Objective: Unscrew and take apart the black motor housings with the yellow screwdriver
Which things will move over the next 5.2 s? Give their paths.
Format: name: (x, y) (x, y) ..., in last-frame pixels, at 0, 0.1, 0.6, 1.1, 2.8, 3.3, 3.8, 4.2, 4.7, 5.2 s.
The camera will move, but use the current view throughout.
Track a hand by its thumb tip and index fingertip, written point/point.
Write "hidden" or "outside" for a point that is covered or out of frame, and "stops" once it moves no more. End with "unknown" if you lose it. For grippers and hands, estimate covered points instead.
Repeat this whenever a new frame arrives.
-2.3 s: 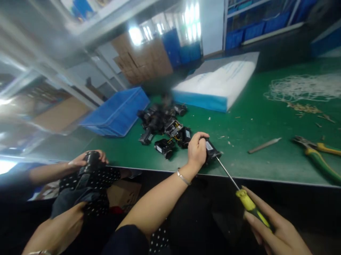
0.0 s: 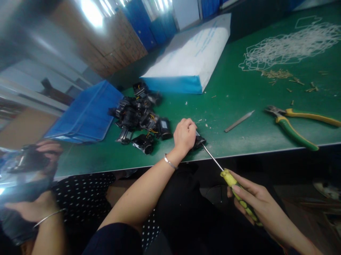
right hand: (234, 185)/(226, 171) (233, 185)/(226, 170) (232, 184)/(225, 170) (236, 187)/(225, 179) (229, 191)/(227, 169) unknown

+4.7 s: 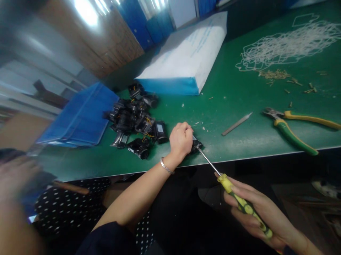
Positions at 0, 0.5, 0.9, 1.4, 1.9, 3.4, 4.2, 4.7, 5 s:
yellow and green screwdriver: (226, 184) (226, 183) (225, 182) (225, 182) (225, 179) (226, 184) (230, 178) (230, 170) (228, 178)
right hand: (230, 187)/(224, 186) (228, 187)/(218, 173) (226, 190)/(221, 172) (227, 190)/(221, 168) (230, 191)/(224, 167) (230, 193)/(223, 173) (244, 187)/(232, 180) (243, 186)/(233, 168) (237, 192)/(229, 172)

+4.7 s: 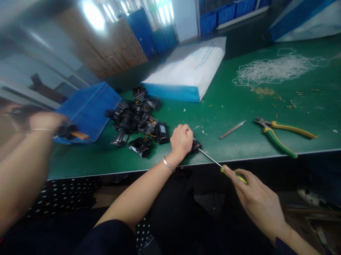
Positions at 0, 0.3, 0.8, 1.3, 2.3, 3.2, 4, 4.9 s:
yellow and green screwdriver: (225, 170) (224, 177) (232, 162) (203, 141) (204, 140) (204, 142) (201, 147) (216, 133)
black motor housing: (194, 145) (194, 144) (193, 145) (184, 140) (185, 139) (185, 138) (186, 143) (176, 142)
round black end cap: hidden hidden (197, 148) (195, 146) (196, 144) (195, 143) hidden (204, 136)
left hand: (187, 131)/(190, 135) (187, 131)/(190, 134) (186, 131)/(190, 134) (175, 132)/(176, 127) stops
right hand: (237, 185)/(228, 168) (232, 188)/(224, 172) (223, 170)/(223, 168) (192, 148)/(198, 147) (197, 139)/(197, 144) (195, 149)/(199, 138) (201, 149)/(198, 140) (203, 138)/(208, 139)

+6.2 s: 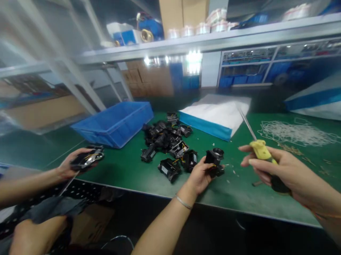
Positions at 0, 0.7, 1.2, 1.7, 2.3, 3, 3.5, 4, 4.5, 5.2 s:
yellow and green screwdriver: (261, 150) (326, 238) (307, 246) (279, 247) (274, 242) (277, 241) (274, 241) (275, 237) (277, 232) (290, 233)
black motor housing: (214, 164) (228, 168) (243, 185) (235, 186) (234, 185) (235, 185) (235, 185) (236, 186) (235, 186) (233, 187)
left hand: (215, 165)/(214, 155) (228, 177)/(238, 161) (250, 181)/(251, 172) (242, 175)/(236, 182) (240, 176)/(235, 182) (241, 176)/(235, 182) (240, 177)/(235, 182) (240, 176)/(234, 182) stops
right hand: (249, 160)/(241, 149) (318, 246)/(300, 226) outside/(291, 241) outside/(266, 239) (283, 246)/(259, 232) (287, 240)/(264, 231) (280, 241)/(253, 226) (275, 238)/(259, 222) (283, 242)/(267, 213) (303, 247)/(281, 215)

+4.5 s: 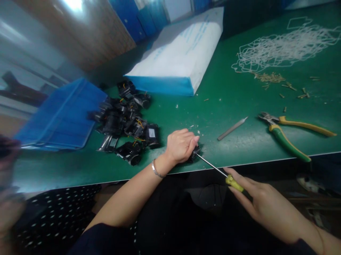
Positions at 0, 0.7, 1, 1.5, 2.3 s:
yellow and green screwdriver: (232, 182) (239, 185) (240, 186) (240, 182) (238, 178)
right hand: (236, 189)/(226, 168) (248, 197)/(235, 169) (254, 204)/(233, 172) (247, 193)/(229, 172) (251, 192)/(235, 168)

